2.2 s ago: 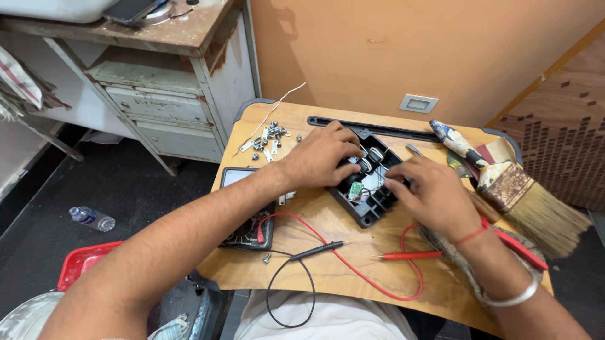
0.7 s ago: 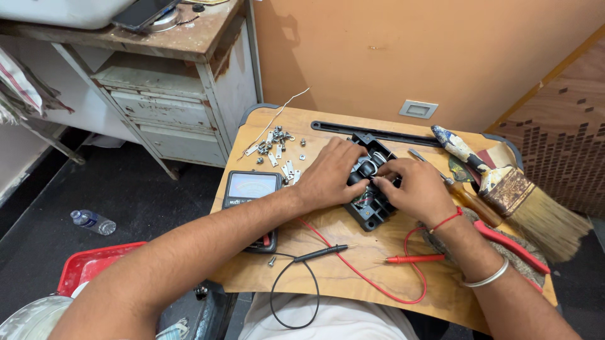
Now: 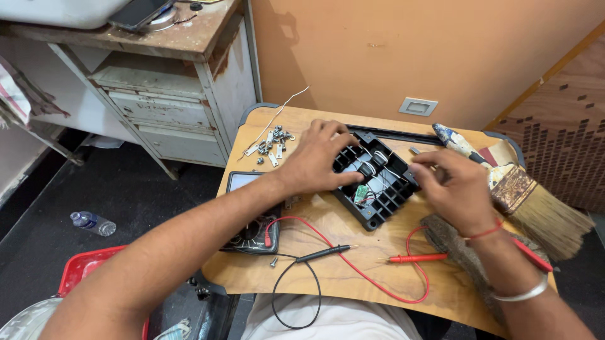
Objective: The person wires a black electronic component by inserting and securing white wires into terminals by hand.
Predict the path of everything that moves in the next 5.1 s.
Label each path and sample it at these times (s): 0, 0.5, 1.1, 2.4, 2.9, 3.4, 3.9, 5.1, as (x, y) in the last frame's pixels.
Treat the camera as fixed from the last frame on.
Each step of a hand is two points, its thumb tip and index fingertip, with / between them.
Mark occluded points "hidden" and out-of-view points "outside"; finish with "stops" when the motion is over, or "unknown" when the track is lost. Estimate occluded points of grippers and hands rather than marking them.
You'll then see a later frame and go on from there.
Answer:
black finned electronic component box: (374, 181) (325, 175) (374, 178) (374, 178) (374, 178) (384, 182) stops
long white wire: (276, 114) (276, 114) (276, 114) (378, 162) (488, 146) (449, 167) (420, 163) (386, 167)
left hand: (357, 180)/(355, 145) (288, 175)/(284, 143) (267, 119)/(261, 112) (338, 156)/(346, 150) (320, 149)/(326, 145) (350, 199)/(364, 190) (349, 200)/(364, 193) (350, 194)/(375, 189)
right hand: (415, 167)/(417, 160) (475, 163)/(480, 157) (477, 232)/(483, 218) (400, 170)/(400, 165) (520, 179)/(518, 176) (481, 204)/(483, 201) (426, 206)/(436, 196) (392, 196)/(419, 170)

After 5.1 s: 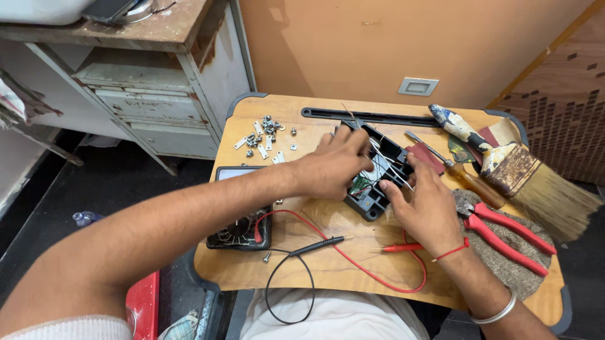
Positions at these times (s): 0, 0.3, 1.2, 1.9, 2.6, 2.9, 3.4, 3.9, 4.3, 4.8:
black finned electronic component box: (374, 172) (374, 172) (373, 170) (359, 168) (363, 167) (359, 166) stops
long white wire: (380, 155) (379, 155) (382, 155) (419, 192) (419, 199) (441, 189) (402, 78) (334, 80) (330, 77) (332, 69)
left hand: (341, 186)/(366, 179) (345, 186)/(359, 180) (346, 189)/(365, 183) (332, 158)/(311, 152) (332, 162)/(335, 158) (335, 159)/(334, 153) (332, 154)/(329, 152) (327, 167)/(322, 162) (328, 167)/(325, 160) (323, 161)/(322, 154)
right hand: (384, 185)/(412, 157) (383, 185)/(411, 156) (385, 184)/(413, 156) (472, 223)/(473, 220) (457, 216)/(471, 220) (482, 211)/(475, 222) (394, 89)/(391, 83) (333, 92)/(332, 93) (328, 84)/(327, 85) (329, 78)/(327, 81)

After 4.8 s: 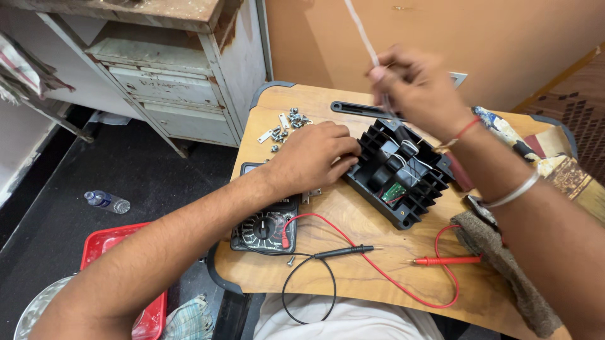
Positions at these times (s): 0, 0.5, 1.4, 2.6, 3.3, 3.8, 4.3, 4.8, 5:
long white wire: (374, 60) (488, 208) (475, 227) (445, 257) (483, 231) (510, 197) (517, 208) (514, 212) (516, 216)
left hand: (355, 164)/(354, 156) (352, 156)/(347, 149) (367, 175)/(373, 156) (367, 164)/(380, 142) (367, 165)/(372, 155) (374, 181)/(368, 171) (373, 179)/(372, 176) (378, 179)/(375, 170) (372, 178)/(373, 171)
right hand: (371, 71)/(367, 73) (540, 237)/(522, 219) (507, 240)/(498, 242) (440, 247)/(426, 244) (446, 234)/(439, 217) (475, 194)/(476, 193) (404, 212)/(410, 174) stops

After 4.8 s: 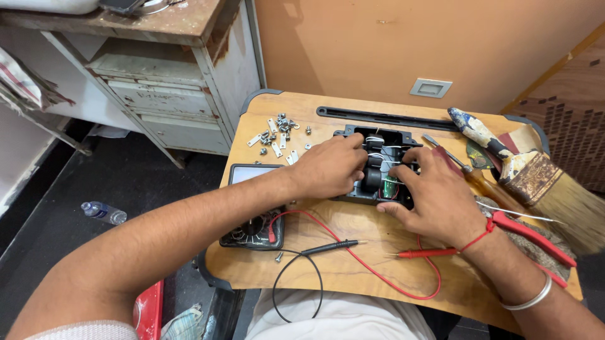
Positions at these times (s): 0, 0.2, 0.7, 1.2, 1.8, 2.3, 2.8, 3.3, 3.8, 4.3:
black finned electronic component box: (376, 166) (376, 169) (375, 167) (381, 163) (382, 162) (376, 160) (374, 156) (379, 157) (382, 154) (385, 156)
long white wire: (482, 205) (484, 208) (486, 207) (499, 218) (496, 213) (480, 212) (471, 216) (466, 208) (467, 204) (461, 195)
left hand: (359, 179)/(356, 170) (354, 179)/(355, 171) (351, 166)/(355, 165) (355, 151)/(360, 149) (351, 143)/(358, 141) (349, 146)/(358, 147) (350, 147)/(358, 140) (348, 148)/(355, 144) stops
right hand: (381, 209)/(396, 173) (382, 212)/(392, 173) (382, 211)/(389, 173) (384, 207)/(398, 173) (383, 203)/(396, 169) (367, 169)/(372, 161) (365, 166)/(364, 153) (369, 159)/(363, 149) (370, 161)/(362, 154) (371, 166)/(364, 154)

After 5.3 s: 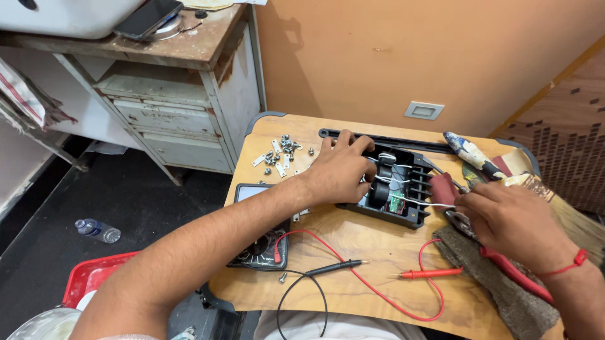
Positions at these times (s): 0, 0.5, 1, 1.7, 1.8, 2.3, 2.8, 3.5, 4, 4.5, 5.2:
black finned electronic component box: (389, 185) (388, 186) (388, 185) (390, 192) (391, 202) (389, 193) (377, 190) (389, 196) (382, 193) (390, 196) (388, 198)
long white wire: (435, 205) (433, 205) (433, 193) (359, 157) (340, 130) (334, 138) (332, 133) (365, 148) (362, 142) (367, 144) (372, 159)
left hand: (362, 188)/(366, 181) (365, 189)/(365, 179) (368, 203)/(363, 189) (390, 192)/(358, 190) (392, 189)/(359, 193) (386, 183)/(362, 188) (372, 175)/(345, 151) (380, 175)/(360, 157) (374, 174)/(359, 155) (377, 179)/(355, 141) (363, 143)/(364, 137)
right hand: (460, 214)/(459, 203) (457, 210)/(465, 205) (475, 188)/(463, 186) (363, 148)/(353, 147) (354, 152)/(343, 153) (395, 219)/(392, 151) (366, 232)/(398, 166) (377, 229)/(393, 187) (375, 212)/(372, 197) (379, 208)/(379, 202) (380, 212)/(382, 205)

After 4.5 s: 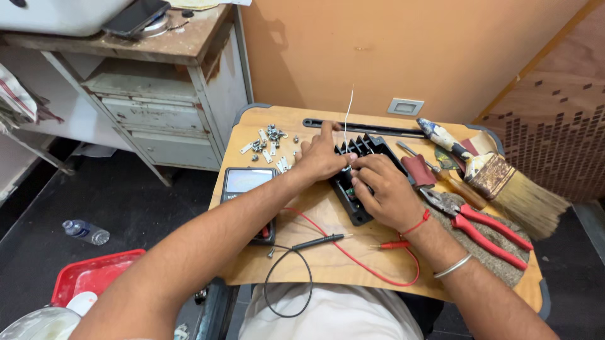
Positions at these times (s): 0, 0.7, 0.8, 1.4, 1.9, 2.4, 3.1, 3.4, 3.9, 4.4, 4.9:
long white wire: (345, 127) (350, 142) (351, 140) (357, 147) (361, 143) (370, 145) (355, 136) (352, 135) (357, 134) stops
left hand: (356, 161)/(336, 127) (342, 128)/(342, 122) (343, 125)/(342, 120) (348, 125)/(353, 127) (358, 131)/(362, 127) (367, 136)/(375, 132) (359, 146)/(349, 148) (358, 152)/(350, 149) (360, 156)/(351, 155) (353, 160)/(350, 153) (354, 164)/(343, 144)

